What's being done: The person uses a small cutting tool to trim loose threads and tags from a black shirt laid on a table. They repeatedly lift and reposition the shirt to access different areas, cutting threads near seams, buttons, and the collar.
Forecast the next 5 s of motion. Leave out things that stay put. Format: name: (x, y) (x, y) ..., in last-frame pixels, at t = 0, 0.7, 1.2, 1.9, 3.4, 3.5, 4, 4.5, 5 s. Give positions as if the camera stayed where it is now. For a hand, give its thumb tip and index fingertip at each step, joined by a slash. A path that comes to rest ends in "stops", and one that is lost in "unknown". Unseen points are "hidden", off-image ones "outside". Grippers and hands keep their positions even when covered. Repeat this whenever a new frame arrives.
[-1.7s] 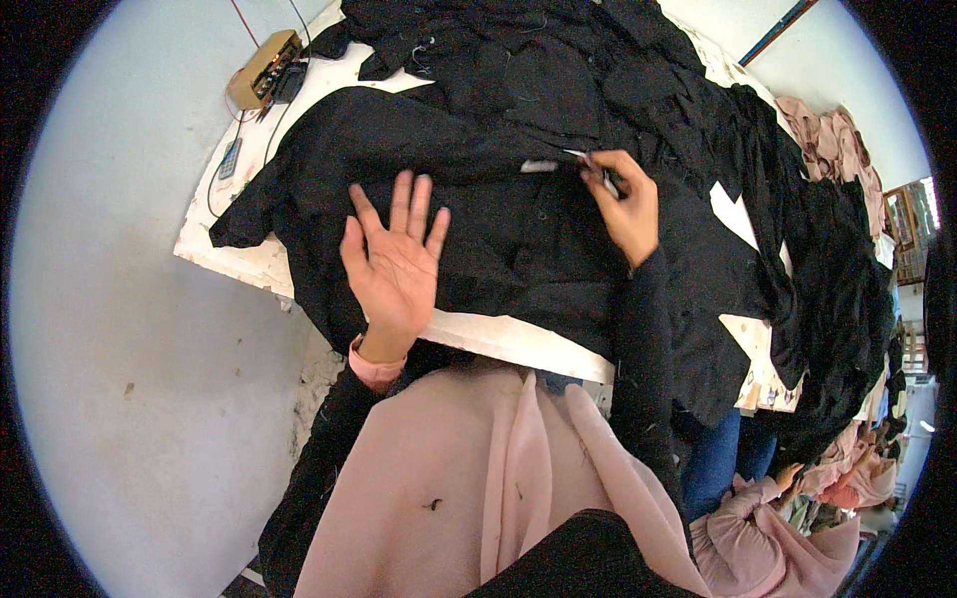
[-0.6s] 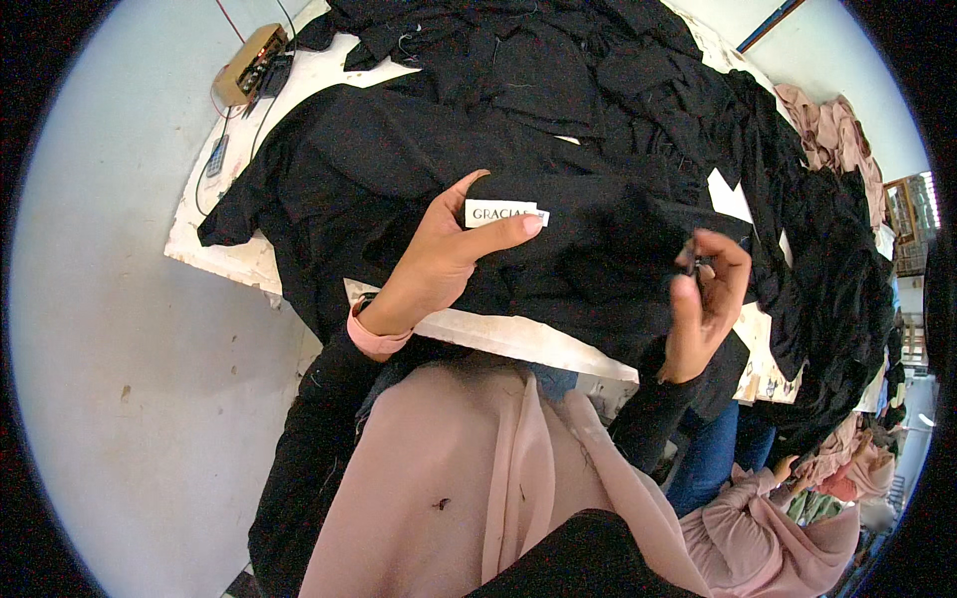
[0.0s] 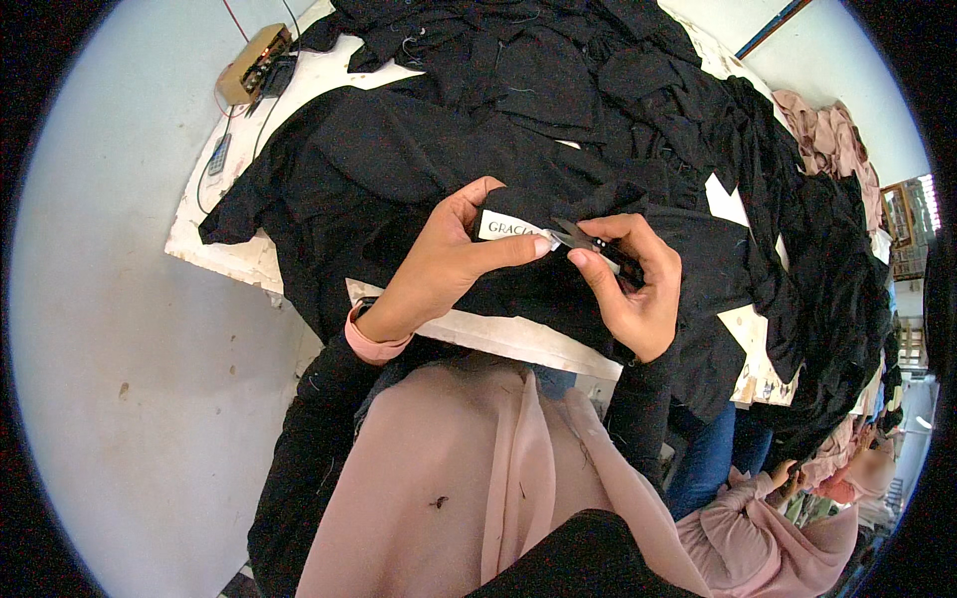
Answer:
black shirt: (501, 277) (502, 281) (498, 277) (499, 294) (504, 294) (507, 291) (507, 293) (506, 290) (495, 250)
small black thread snips: (598, 250) (609, 255) (631, 244) (601, 257) (618, 237) (600, 256) (589, 257) (596, 244) (592, 252)
left hand: (541, 244)/(527, 202) (543, 249)/(527, 205) (547, 242)/(533, 203) (554, 270)/(543, 230) (556, 270)/(551, 235) (552, 259)/(546, 227) (549, 260)/(544, 226) (557, 249)/(552, 221) (502, 161)/(512, 150)
right hand: (569, 255)/(586, 239) (566, 259)/(587, 213) (590, 237)/(616, 226) (579, 255)/(574, 218) (570, 234)/(602, 213) (568, 253)/(595, 250) (554, 251)/(578, 249) (570, 239)/(585, 236) (566, 236)/(605, 240)

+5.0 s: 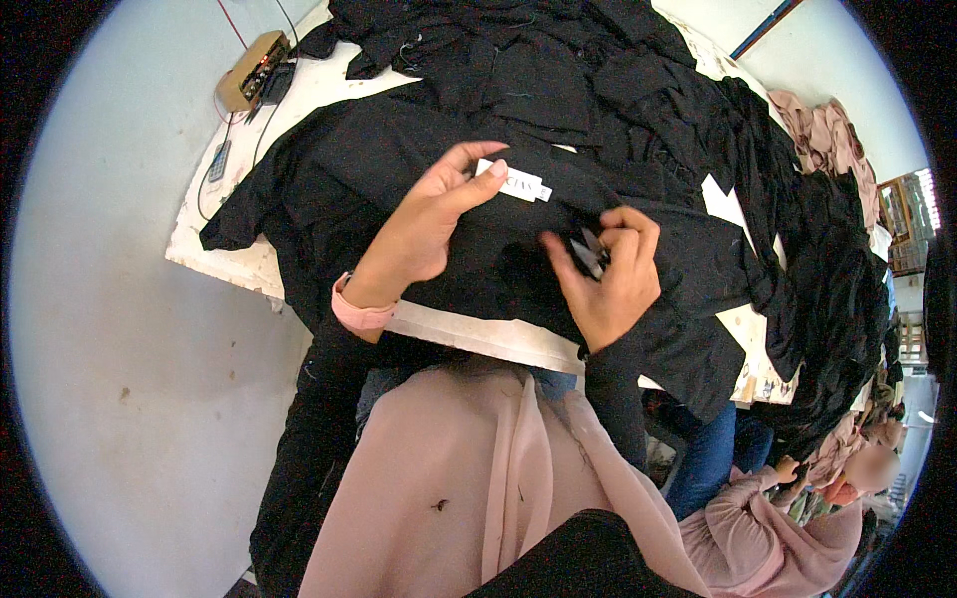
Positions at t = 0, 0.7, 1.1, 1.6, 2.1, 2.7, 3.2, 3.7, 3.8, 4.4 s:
black shirt: (493, 254) (508, 246) (496, 251) (509, 242) (507, 243) (503, 247) (508, 248) (507, 257) (499, 265) (465, 222)
small black thread snips: (589, 254) (616, 187) (605, 181) (631, 232) (612, 241) (567, 318) (609, 255) (600, 246) (619, 245) (538, 213)
left hand: (500, 166)/(509, 155) (494, 197)/(517, 177) (539, 203)/(563, 218) (538, 217)/(563, 190) (538, 227)/(566, 202) (531, 205)/(561, 183) (523, 192)/(555, 170) (542, 212)/(567, 179) (553, 223)/(572, 180) (468, 122)/(413, 121)
right hand: (563, 239)/(602, 242) (625, 197)/(631, 177) (589, 176)/(617, 169) (607, 229)/(628, 211) (595, 235)/(611, 223) (579, 320)/(558, 292) (589, 256)/(608, 240) (578, 253)/(606, 229) (580, 249)/(623, 219) (518, 205)/(522, 187)

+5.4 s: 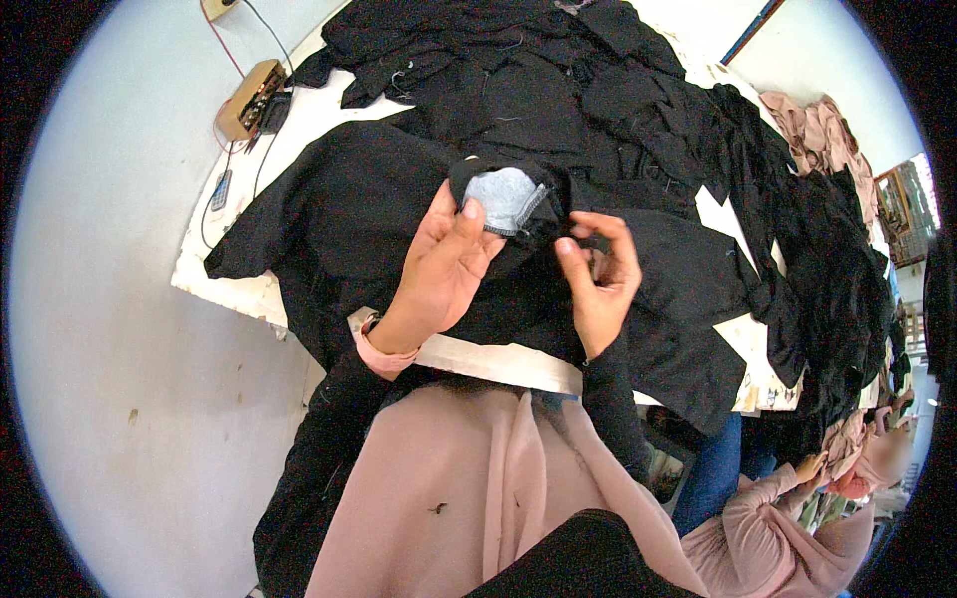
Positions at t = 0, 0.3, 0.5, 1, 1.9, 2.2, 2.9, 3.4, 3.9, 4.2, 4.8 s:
black shirt: (501, 262) (520, 276) (519, 274) (512, 274) (519, 278) (493, 257) (515, 271) (504, 258) (524, 272) (526, 281) (520, 288)
small black thread snips: (594, 254) (631, 258) (645, 253) (616, 275) (592, 280) (580, 257) (742, 193) (612, 282) (608, 277) (655, 290) (699, 284)
left hand: (463, 203)/(484, 170) (512, 243)/(522, 207) (507, 242)/(517, 213) (504, 240)/(515, 213) (508, 250)/(513, 227) (445, 199)/(437, 165) (591, 229)/(634, 199) (566, 188)/(574, 205) (512, 189)/(566, 202) (542, 234)/(574, 238) (524, 239)/(548, 236)
right hand: (558, 241)/(572, 220) (591, 219)/(593, 219) (610, 224)/(610, 222) (596, 266)/(604, 260) (590, 257)/(592, 262) (569, 257)/(607, 239) (704, 204)/(704, 196) (582, 245)/(616, 257) (574, 257)/(589, 261) (600, 264)/(625, 239) (659, 260)/(654, 263)

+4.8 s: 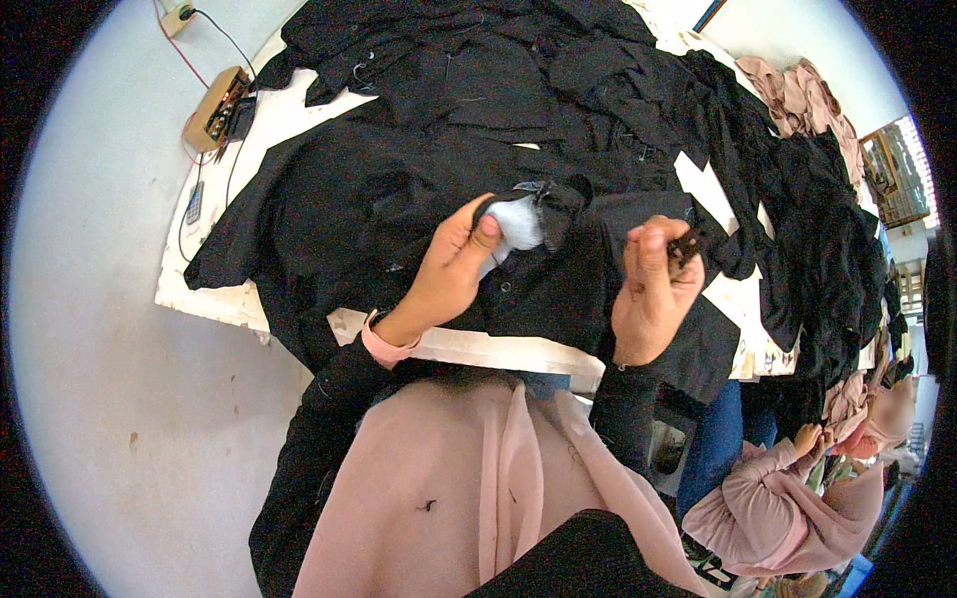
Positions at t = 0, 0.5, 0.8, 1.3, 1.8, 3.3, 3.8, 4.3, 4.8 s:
black shirt: (493, 269) (457, 251) (457, 248) (459, 248) (444, 241) (475, 251) (474, 247) stops
small black thread snips: (682, 250) (539, 292) (587, 298) (564, 246) (571, 249) (594, 174) (584, 247) (570, 246) (599, 252)
left hand: (493, 218)/(519, 213) (484, 220)/(518, 211) (483, 197)/(513, 190) (480, 194)/(520, 197) (498, 220)/(522, 208) (507, 279)/(573, 237) (483, 263)/(531, 172) (485, 263)/(538, 173) (480, 257)/(529, 171)
right hand: (637, 227)/(632, 232) (509, 277)/(518, 233) (530, 298)/(572, 248) (545, 249)/(563, 234) (558, 252)/(579, 233) (586, 166)/(591, 156) (558, 242)/(575, 243) (537, 240)/(565, 229) (544, 255)/(572, 213)

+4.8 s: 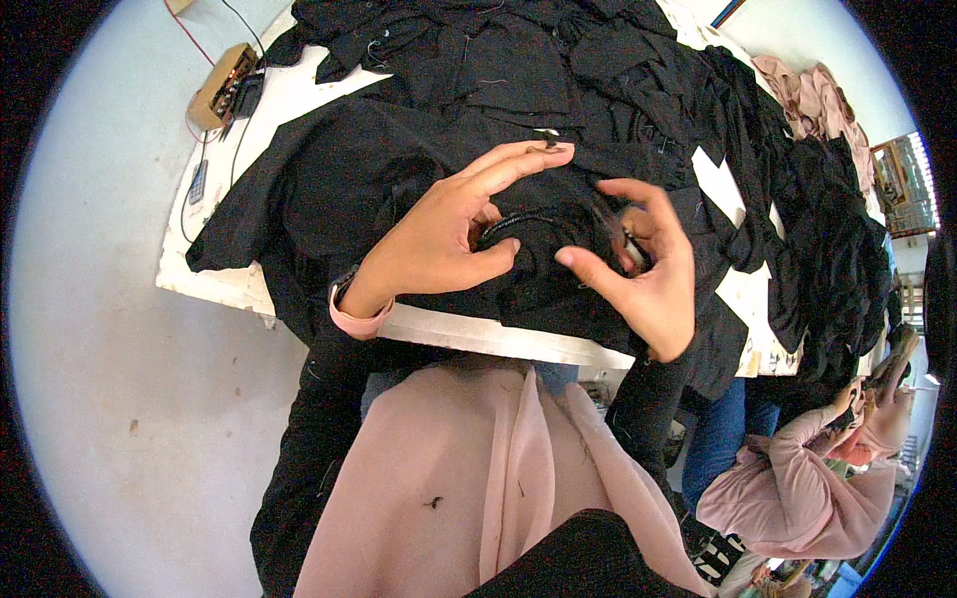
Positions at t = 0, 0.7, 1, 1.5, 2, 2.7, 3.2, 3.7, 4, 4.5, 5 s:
black shirt: (493, 232) (502, 239) (501, 226) (515, 239) (516, 256) (518, 266) (512, 279) (484, 224) (502, 234) (483, 216) (483, 238)
small black thread snips: (625, 245) (646, 171) (631, 186) (620, 213) (632, 248) (619, 252) (638, 226) (638, 234) (652, 220) (675, 197) hidden
left hand: (504, 244)/(559, 158) (501, 257)/(556, 204) (502, 231)/(534, 160) (543, 247)/(550, 144) (558, 236)/(553, 176) (552, 229)/(592, 183) (563, 219)/(560, 120) (401, 90)/(457, 60) (500, 182)/(518, 154) (370, 92)/(414, 86) (483, 154)/(462, 109)
right hand: (570, 245)/(599, 204) (613, 171)/(601, 192) (600, 192)/(595, 195) (589, 208)/(586, 220) (584, 232)/(593, 218) (579, 225)/(589, 240) (599, 201)/(613, 207) (589, 235)/(610, 207) (662, 207)/(656, 184) (646, 201)/(620, 184) (653, 194)/(610, 173)

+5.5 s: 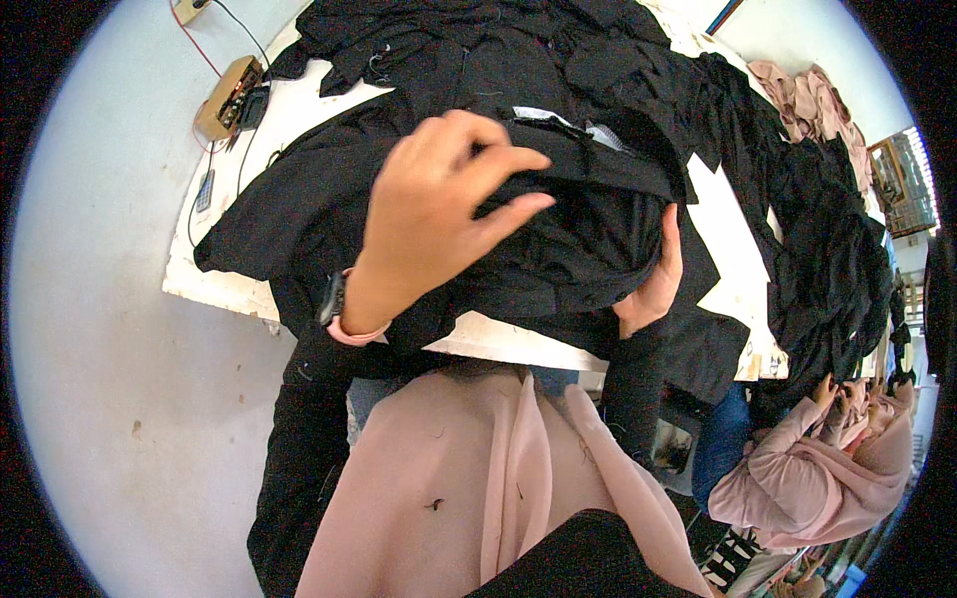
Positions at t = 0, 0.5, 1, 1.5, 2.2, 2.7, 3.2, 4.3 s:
black shirt: (501, 254) (495, 235) (500, 238) (486, 240) (484, 268) (480, 253) (480, 254) (519, 263)
small black thread snips: hidden hidden (601, 178) (673, 193) (618, 230) (578, 256) (558, 236) (658, 272)
left hand: (526, 201)/(525, 163) (560, 180)/(553, 176) (552, 156)/(549, 158) (471, 83)/(454, 51) (517, 244)/(519, 210) (527, 192)/(509, 183) (540, 183)/(522, 163) (565, 248)/(550, 197)
right hand: (670, 208)/(625, 178) (645, 213)/(636, 198) (613, 195)/(620, 172) (643, 174)/(667, 168) (572, 282)/(562, 268) (548, 248)/(584, 244) (535, 214)/(577, 217) (614, 234)/(617, 224)

